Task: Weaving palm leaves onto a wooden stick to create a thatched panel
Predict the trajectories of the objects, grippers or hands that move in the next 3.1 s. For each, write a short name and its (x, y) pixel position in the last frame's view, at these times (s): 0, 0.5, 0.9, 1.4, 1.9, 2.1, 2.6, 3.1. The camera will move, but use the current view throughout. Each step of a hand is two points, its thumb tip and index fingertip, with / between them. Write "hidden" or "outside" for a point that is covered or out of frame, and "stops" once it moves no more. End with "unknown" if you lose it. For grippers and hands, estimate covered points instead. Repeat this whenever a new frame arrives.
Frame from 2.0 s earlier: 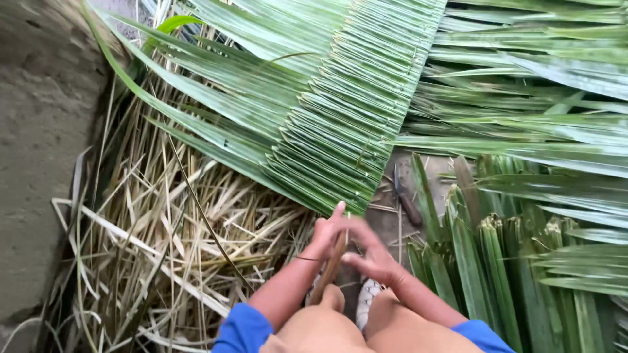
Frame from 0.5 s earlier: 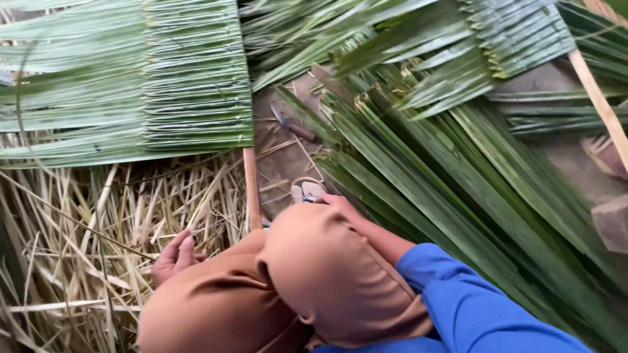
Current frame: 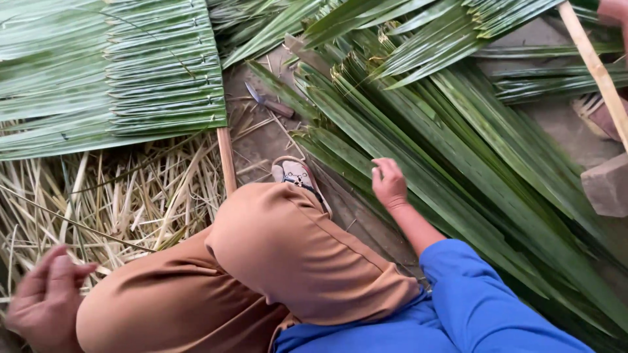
long green palm leaf: (392, 191) (407, 184) (384, 166) (345, 199) (339, 200) (336, 196) (336, 189) (335, 169)
long green palm leaf: (451, 152) (451, 152) (451, 152) (451, 152) (451, 152) (426, 139) (385, 144) (166, 194)
left hand: (61, 260)/(63, 251) (134, 253)/(122, 227) (147, 210)/(147, 194) (261, 153)/(250, 153) (257, 153)/(246, 155) (257, 148)/(247, 151) (255, 136)/(247, 137) (264, 135)/(260, 133)
right hand: (376, 172)/(373, 163) (400, 161)/(399, 156) (366, 155)/(377, 149) (357, 173)/(358, 167) (438, 152)/(444, 137) (451, 144)/(450, 138) (436, 131)/(443, 125) (357, 135)/(357, 120)

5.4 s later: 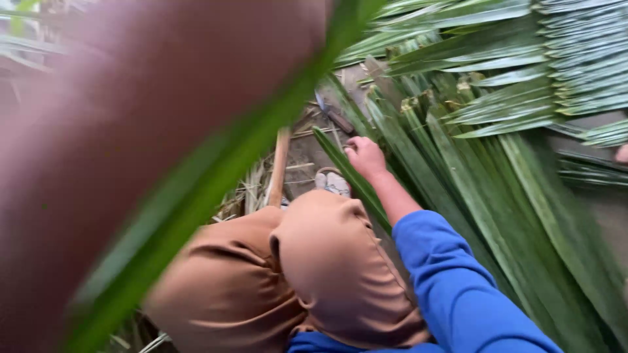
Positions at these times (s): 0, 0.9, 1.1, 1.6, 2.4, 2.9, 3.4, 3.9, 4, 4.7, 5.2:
long green palm leaf: (221, 167) (255, 121) (264, 122) (328, 111) (337, 114) (335, 117) (339, 121) (335, 121) (334, 119) (338, 124) (328, 152)
small knife with a wooden handle: (334, 115) (334, 115) (342, 111) (354, 112) (354, 118) (352, 119) (356, 115) (345, 120) (344, 120) (344, 117) (358, 104)
left hand: (335, 34)/(317, 43) (279, 63)/(283, 48) (288, 77)/(294, 70) (327, 117)/(324, 113) (336, 122)/(334, 125) (334, 124)/(332, 128) (339, 129)/(338, 129) (335, 128)/(336, 124) (332, 128)/(333, 123) (337, 132)/(338, 126) (331, 138)/(334, 134)
right hand: (349, 150)/(350, 144) (352, 122)/(354, 118) (357, 128)/(359, 124) (383, 138)/(374, 147) (376, 139)/(366, 154) (371, 138)/(361, 152) (374, 133)/(364, 146) (363, 144)/(356, 153) (364, 144)/(354, 154) (361, 140)/(353, 150) (360, 141)/(371, 136)

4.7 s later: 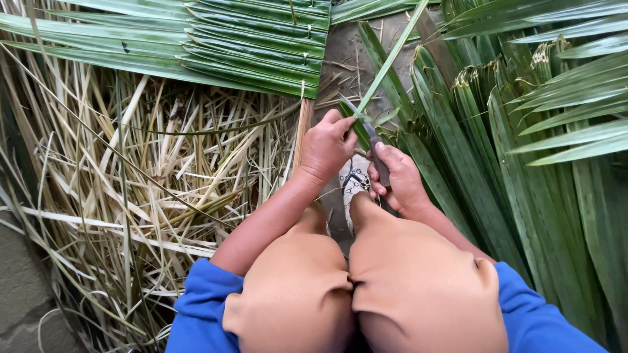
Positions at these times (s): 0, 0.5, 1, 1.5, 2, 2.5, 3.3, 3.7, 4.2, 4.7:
long green palm leaf: (353, 120) (336, 147) (327, 147) (327, 148) (259, 202) (322, 122) (329, 140) (324, 147) (320, 155) (317, 160)
small knife with a wooden handle: (375, 143) (398, 121) (405, 106) (418, 49) (367, 143) (355, 152) (349, 145) (352, 144) (356, 148) (354, 151)
left hand: (352, 131)/(354, 123) (342, 131)/(345, 124) (337, 142)/(335, 134) (325, 147)/(328, 143) (324, 141)/(323, 131) (323, 137)/(320, 134) (330, 140)/(328, 134) (333, 147)/(328, 140) (334, 153)/(326, 150) (331, 157)/(324, 152)
right hand: (383, 144)/(371, 154) (381, 143)/(395, 136) (389, 112)/(407, 103) (396, 106)/(415, 74) (374, 156)/(377, 153) (359, 155)/(358, 169) (353, 153)/(356, 166) (352, 156)/(359, 162) (353, 159)/(364, 161) (352, 161)/(366, 162)

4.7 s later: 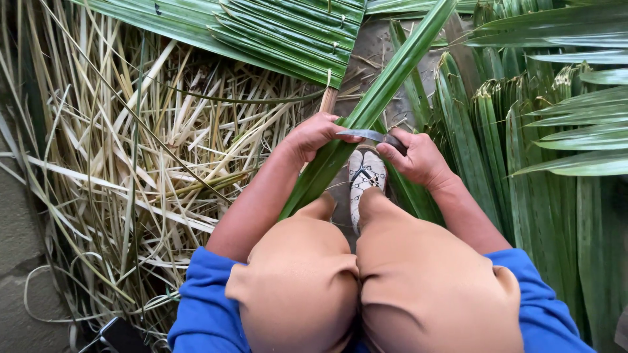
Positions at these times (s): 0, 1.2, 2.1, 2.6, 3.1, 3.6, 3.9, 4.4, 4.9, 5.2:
long green palm leaf: (343, 142) (346, 143) (355, 135) (351, 141) (332, 136) (317, 171) (319, 174) (479, 126) (541, 46) (403, 142)
small knife with a wooden handle: (382, 138) (382, 136) (382, 140) (378, 137) (443, 126) (412, 114) (414, 120) (411, 125) stops
left hand: (359, 141)/(351, 136) (356, 144)/(350, 140) (364, 139)/(359, 133) (356, 136)/(353, 132) (349, 139)/(345, 131) (346, 146)/(343, 134) (359, 143)/(359, 131) (386, 88)/(370, 39) (348, 125)/(343, 96) (344, 152)/(342, 136)
right hand: (378, 149)/(391, 152) (381, 138)/(391, 148) (382, 150)/(397, 168) (377, 145)/(389, 164) (435, 143)/(437, 165) (405, 130)/(417, 135) (397, 129)/(419, 107) (490, 108)/(478, 103) (528, 81)/(564, 30) (381, 133)/(396, 113)

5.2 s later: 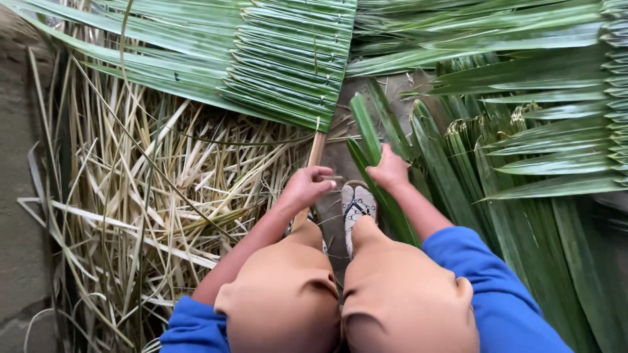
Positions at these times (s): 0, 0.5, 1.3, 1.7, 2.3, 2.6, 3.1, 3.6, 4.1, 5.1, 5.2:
long green palm leaf: (385, 201) (374, 207) (365, 201) (359, 202) (384, 195) (375, 186) (357, 175) (353, 173) stops
long green palm leaf: (388, 176) (396, 198) (378, 192) (369, 193) (386, 184) (373, 172) (353, 161) (348, 160) (341, 158) stops
left hand: (331, 187)/(330, 174) (359, 191)/(354, 173) (346, 177)/(343, 172) (339, 176)/(334, 176) (275, 158)/(270, 166) (262, 155)/(257, 162) (241, 140)/(238, 148) (239, 141)/(235, 145) (294, 154)/(287, 157) (312, 155)/(303, 157) (313, 155)/(304, 158)
right hand: (367, 170)/(379, 152) (371, 195)/(369, 173) (374, 199)/(381, 183) (365, 202)/(373, 187) (378, 194)/(366, 168) (367, 180)/(357, 161) (334, 161)/(328, 146) (330, 159)/(325, 146) (325, 160)/(320, 146) stops

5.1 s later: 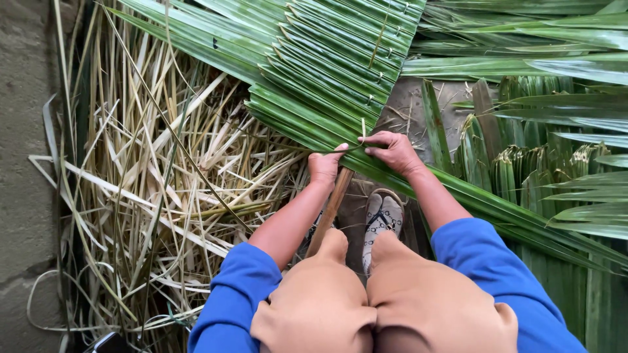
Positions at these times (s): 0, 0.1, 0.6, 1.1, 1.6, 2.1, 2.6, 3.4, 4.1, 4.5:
long green palm leaf: (383, 172) (384, 172) (371, 163) (354, 155) (341, 148) (288, 129) (277, 128) (265, 151) (268, 147) (278, 130)
long green palm leaf: (380, 157) (381, 157) (372, 148) (358, 141) (345, 135) (290, 111) (278, 114) (266, 137) (269, 132) (281, 116)
left hand: (350, 147)/(338, 147) (351, 147)/(339, 148) (351, 146)/(338, 149) (354, 144)/(341, 143) (354, 145)/(343, 153) (299, 123)/(286, 127) (293, 118)/(290, 127) (276, 138)/(273, 147) (279, 135)/(275, 148) (315, 126)/(310, 140)
right hand: (364, 154)/(362, 142) (365, 153)/(363, 142) (375, 160)/(377, 150) (364, 148)/(366, 146) (362, 141)/(366, 136) (360, 146)/(363, 142) (360, 149)/(363, 142) (370, 144)/(358, 137) (365, 151)/(363, 148) (368, 142)/(366, 142)

